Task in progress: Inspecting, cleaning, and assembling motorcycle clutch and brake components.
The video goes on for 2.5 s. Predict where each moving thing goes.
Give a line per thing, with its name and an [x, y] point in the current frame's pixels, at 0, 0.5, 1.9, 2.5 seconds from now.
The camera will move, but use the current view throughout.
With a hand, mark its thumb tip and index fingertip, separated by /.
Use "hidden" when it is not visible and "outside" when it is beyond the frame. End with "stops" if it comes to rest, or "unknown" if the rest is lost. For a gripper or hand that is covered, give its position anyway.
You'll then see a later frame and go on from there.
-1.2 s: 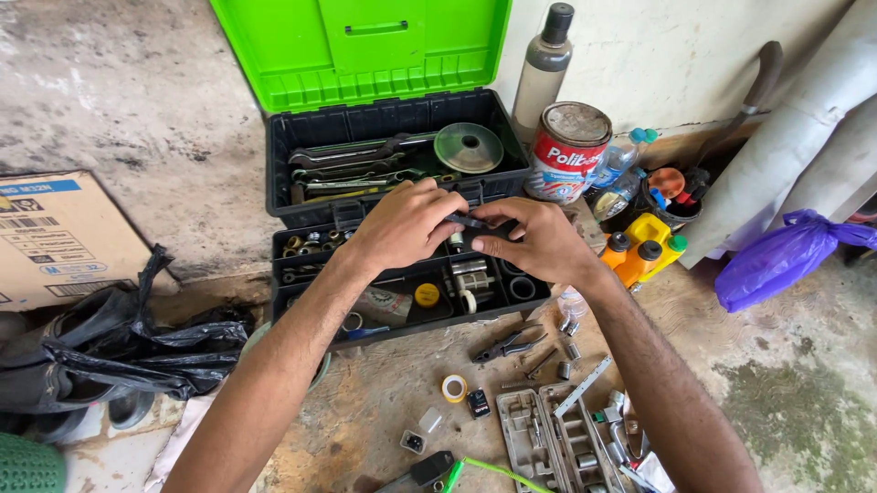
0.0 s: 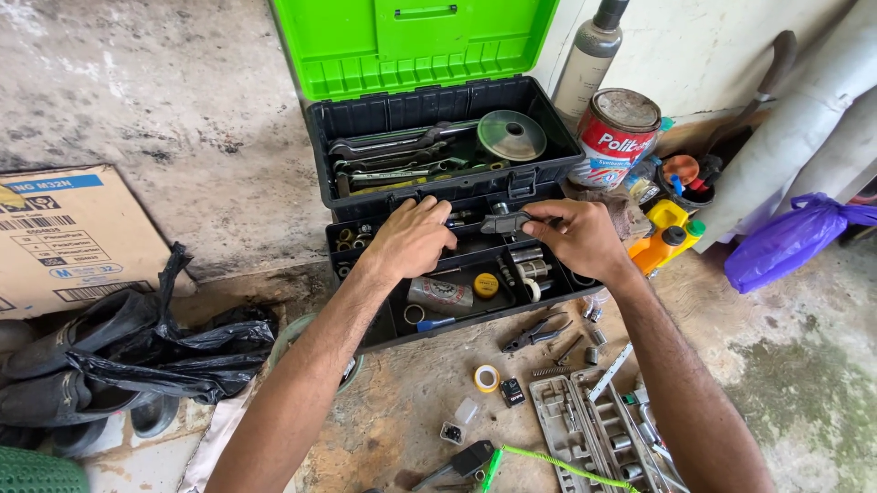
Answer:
dark gray brake pad: [506, 223] [508, 228] [562, 232] [556, 231]
left hand: [428, 250]/[451, 249] [456, 248]/[458, 246] [504, 282]/[504, 266] [500, 284]/[502, 270]
right hand: [525, 228]/[526, 208] [528, 233]/[528, 215] [584, 238]/[585, 218] [577, 239]/[579, 224]

